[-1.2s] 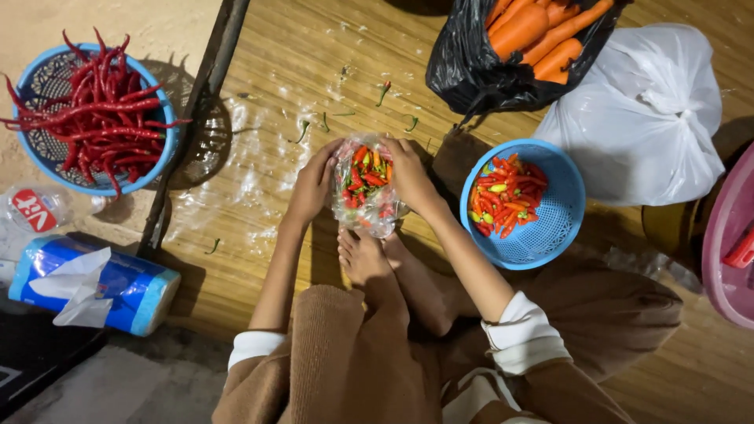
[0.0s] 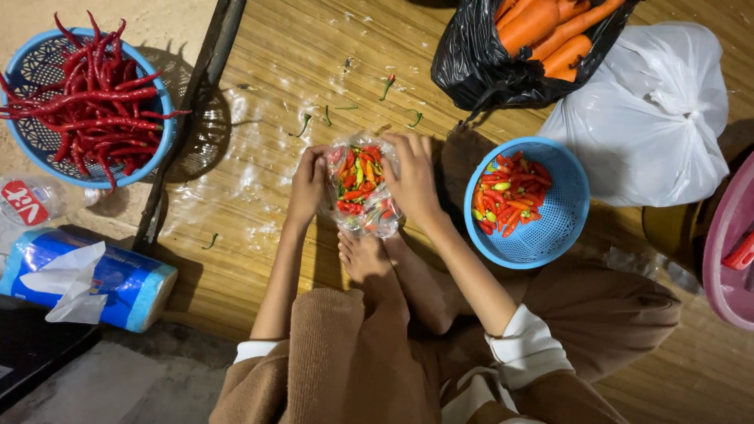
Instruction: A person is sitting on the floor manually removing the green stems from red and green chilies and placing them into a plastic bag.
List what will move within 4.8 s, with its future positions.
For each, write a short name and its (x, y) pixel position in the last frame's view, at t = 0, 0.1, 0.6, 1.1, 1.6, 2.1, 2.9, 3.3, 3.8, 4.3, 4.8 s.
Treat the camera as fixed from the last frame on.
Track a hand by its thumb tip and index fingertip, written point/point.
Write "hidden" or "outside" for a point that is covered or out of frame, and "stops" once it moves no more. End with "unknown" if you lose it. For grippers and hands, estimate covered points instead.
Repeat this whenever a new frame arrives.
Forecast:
small yellow-orange chili: (370, 172) (370, 172) (378, 164) (424, 213) (530, 204) (552, 200) hidden hidden hidden hidden hidden
small red chili: hidden hidden hidden hidden hidden hidden (442, 229) (457, 248) (541, 200) hidden hidden
left hand: (321, 157)/(331, 146) (321, 157)/(326, 144) (334, 191)/(339, 178) (398, 229)/(398, 225) (371, 194)/(355, 165) (353, 207)/(340, 197) (437, 236)/(436, 227) (454, 250)/(453, 249) (361, 197)/(368, 189) (365, 176)/(355, 162) (458, 235)/(457, 231)
right hand: (382, 162)/(380, 139) (371, 173)/(364, 159) (380, 183)/(371, 158) (402, 216)/(406, 208) (497, 203)/(500, 193) (526, 203)/(528, 192) (444, 231)/(449, 223) (468, 240)/(462, 237) (541, 201)/(541, 195) (526, 208)/(529, 198) (466, 235)/(472, 231)

